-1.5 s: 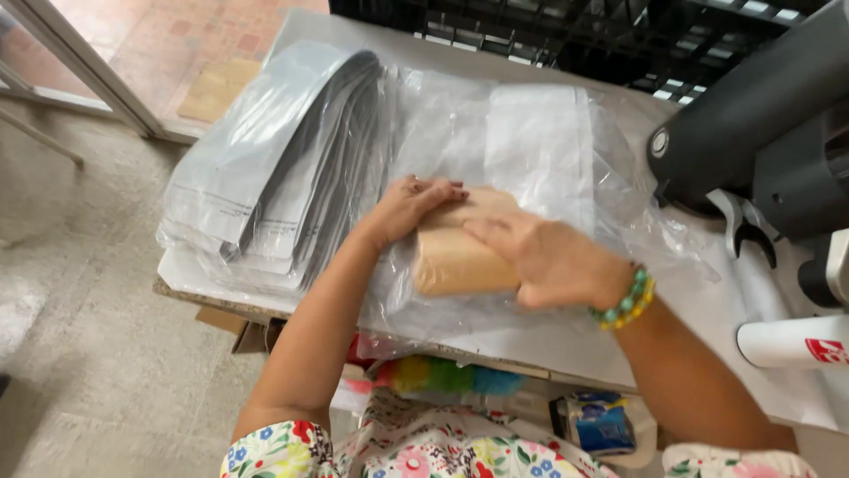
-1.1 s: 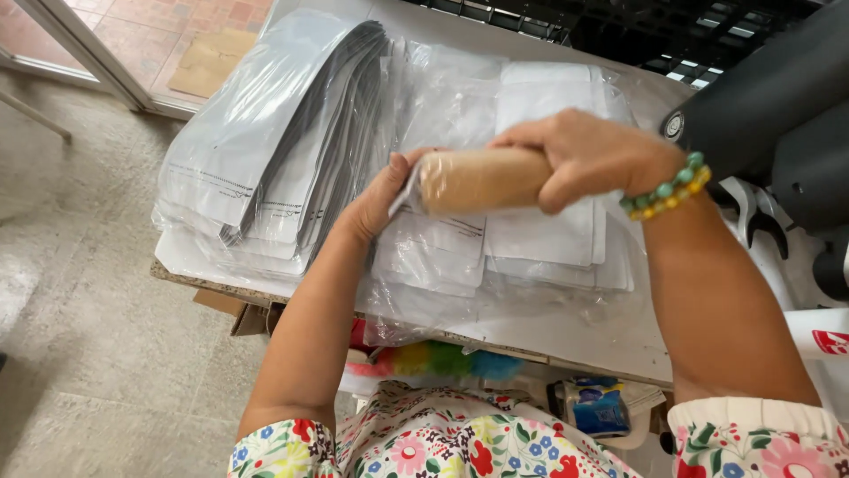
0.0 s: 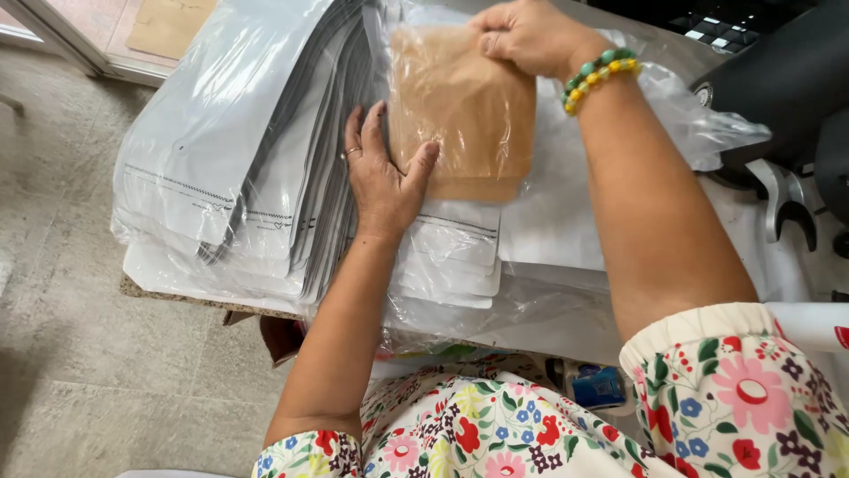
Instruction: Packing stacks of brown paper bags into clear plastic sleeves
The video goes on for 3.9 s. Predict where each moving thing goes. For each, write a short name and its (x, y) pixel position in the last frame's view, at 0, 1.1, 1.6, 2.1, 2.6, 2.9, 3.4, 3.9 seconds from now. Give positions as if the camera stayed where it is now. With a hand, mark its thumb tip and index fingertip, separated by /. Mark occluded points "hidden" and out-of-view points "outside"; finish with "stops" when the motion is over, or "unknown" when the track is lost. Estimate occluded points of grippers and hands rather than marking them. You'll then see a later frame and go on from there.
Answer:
brown paper bag stack in clear plastic sleeve: (462, 113) (457, 123) (465, 127) (469, 126) (467, 132) (452, 140) (427, 175) (423, 182)
left hand: (431, 146)/(379, 104) (517, 95)/(516, 51) (523, 117)/(507, 69) (531, 122)/(515, 71) (533, 139)/(523, 84) (542, 134)/(517, 100) (541, 154)/(498, 136) (538, 161)/(488, 147)
right hand: (483, 47)/(465, 44) (653, 197)/(650, 200) (739, 236)/(716, 218) (725, 244)/(724, 254) (686, 269)/(700, 257) (727, 284)/(733, 280) (725, 276)/(722, 253) (740, 302)/(841, 284)

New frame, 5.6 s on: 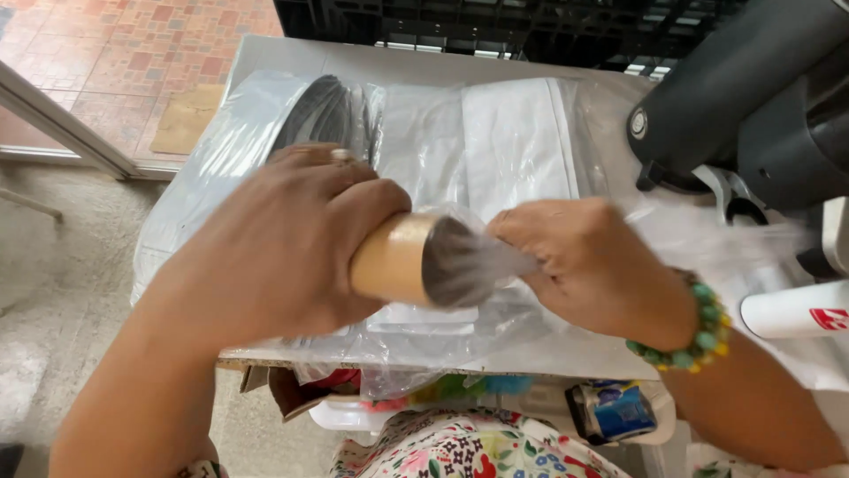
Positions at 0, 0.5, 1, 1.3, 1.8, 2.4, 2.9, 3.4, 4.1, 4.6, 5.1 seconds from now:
brown paper bag stack in clear plastic sleeve: (405, 259) (420, 217) (424, 221) (419, 220) stops
left hand: (392, 280)/(396, 234) (451, 268)/(443, 253) (452, 205)/(447, 199) (439, 213)/(428, 206) (431, 212)/(428, 208) (436, 211)/(425, 210) (430, 211)/(419, 209) (429, 217)/(419, 213) (431, 220)/(430, 228) (451, 229)/(441, 209) (328, 199)/(324, 172)
right hand: (485, 265)/(490, 255) (526, 236)/(520, 230) (560, 269)/(554, 261) (640, 287)/(652, 245) (735, 189)/(764, 185) (735, 184)/(747, 184) (663, 227)/(684, 204) (697, 219)/(711, 213) (475, 262)/(470, 221) (432, 229)/(430, 228) (435, 254)/(430, 250)

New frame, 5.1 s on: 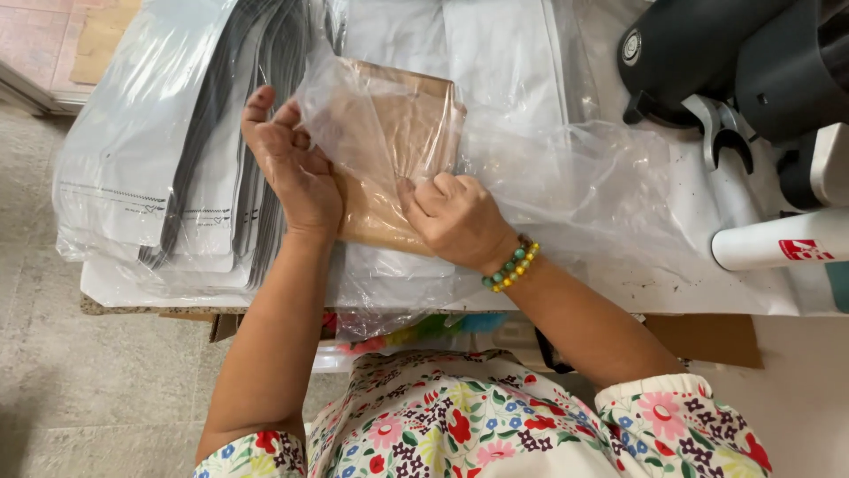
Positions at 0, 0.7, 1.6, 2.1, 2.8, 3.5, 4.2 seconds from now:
brown paper bag stack in clear plastic sleeve: (387, 157) (381, 161) (380, 165) (376, 172) (367, 178) (387, 170) (387, 174)
left hand: (278, 125)/(271, 93) (313, 163)/(295, 103) (445, 209)/(421, 139) (441, 214)/(416, 140) (445, 221)/(426, 145) (453, 232)/(453, 226) (408, 171)/(389, 158)
right hand: (409, 193)/(404, 188) (414, 197)/(408, 198) (709, 196)/(729, 176) (694, 157)/(687, 136) (641, 108)/(644, 107) (712, 149)/(736, 140) outside

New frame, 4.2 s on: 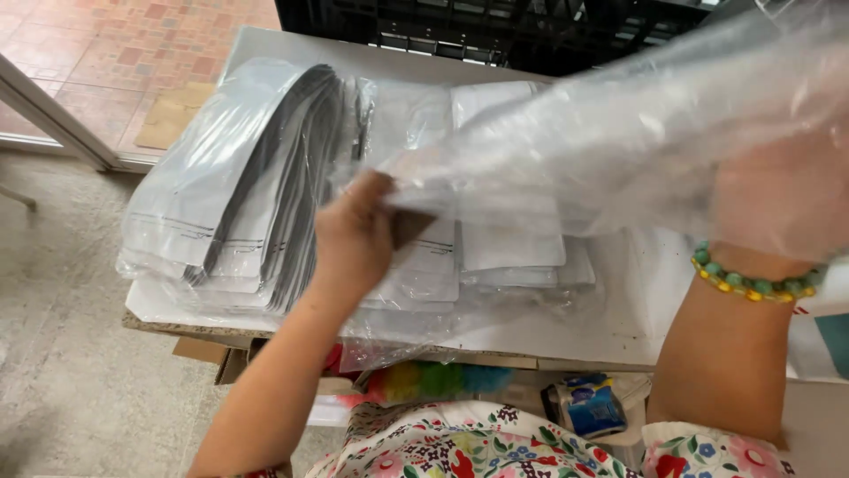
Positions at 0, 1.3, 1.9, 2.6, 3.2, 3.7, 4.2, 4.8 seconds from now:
brown paper bag stack in clear plastic sleeve: (398, 212) (457, 230) (463, 244) (453, 247) (472, 285) (549, 166) (477, 182) (574, 243)
left hand: (414, 203)/(399, 194) (415, 151)/(415, 181) (411, 177)/(413, 200) (393, 218)/(372, 167) (465, 210)/(488, 235) (438, 218)/(452, 183) (482, 239)/(486, 195) (543, 248)/(562, 244)
right hand: (813, 151)/(815, 121) (524, 186)/(525, 190) (507, 244)/(565, 197) (463, 292)/(443, 231) (485, 285)/(482, 286) (550, 187)/(588, 148) (495, 244)/(519, 190) (636, 292)/(640, 239)

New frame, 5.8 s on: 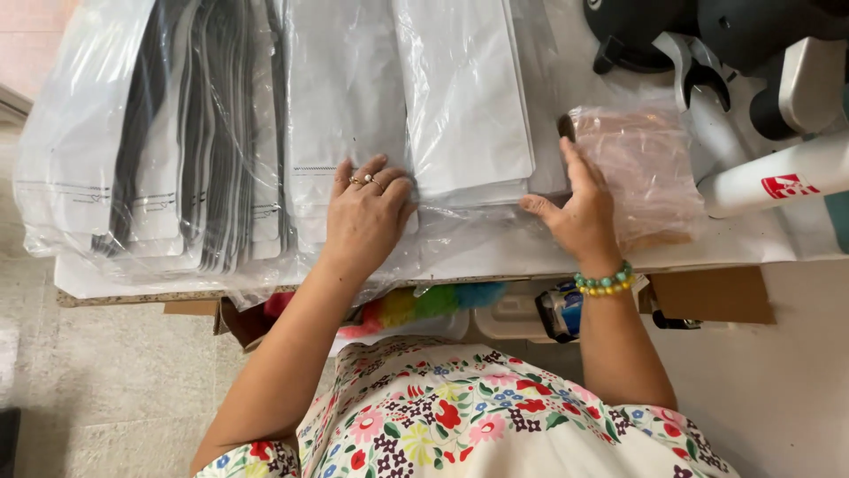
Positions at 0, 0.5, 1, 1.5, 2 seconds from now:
left hand: (411, 206)/(408, 187) (410, 202)/(400, 201) (392, 274)/(419, 202) (388, 258)/(387, 225) (367, 250)/(360, 257)
right hand: (519, 199)/(564, 138) (480, 225)/(525, 164) (494, 220)/(506, 178) (530, 200)/(532, 190) (540, 186)/(541, 181)

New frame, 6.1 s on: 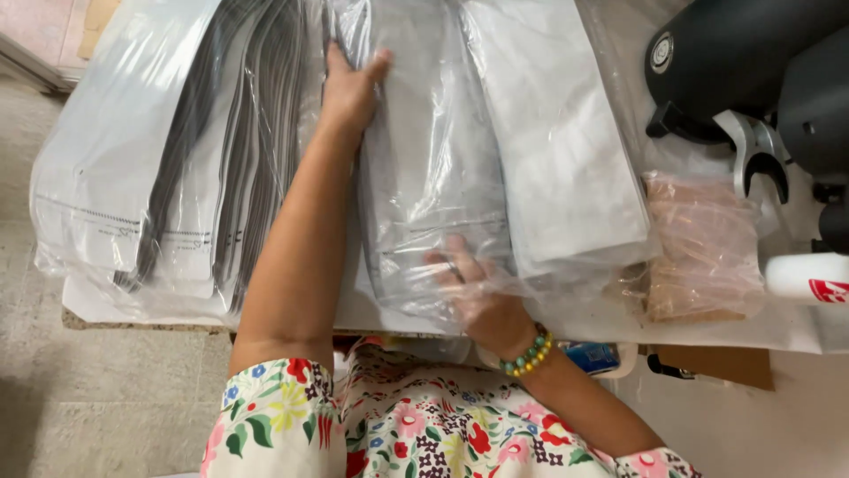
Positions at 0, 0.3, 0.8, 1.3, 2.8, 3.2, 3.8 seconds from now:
flat white pouch stacks in clear plastic bag: (478, 146) (478, 150) (489, 181) (489, 190) (484, 168) (478, 167) (471, 174)
left hand: (384, 57)/(339, 38) (404, 102)/(369, 56) (496, 419)/(467, 400) (469, 362)/(471, 326) (499, 324)/(504, 271) (477, 298)/(497, 278) (450, 305)/(475, 285)
right hand: (429, 283)/(428, 259) (453, 317)/(425, 301) (528, 353)/(528, 348) (535, 320)/(538, 302) (516, 263)/(524, 224) (529, 313)/(533, 302) (541, 308)/(583, 264)

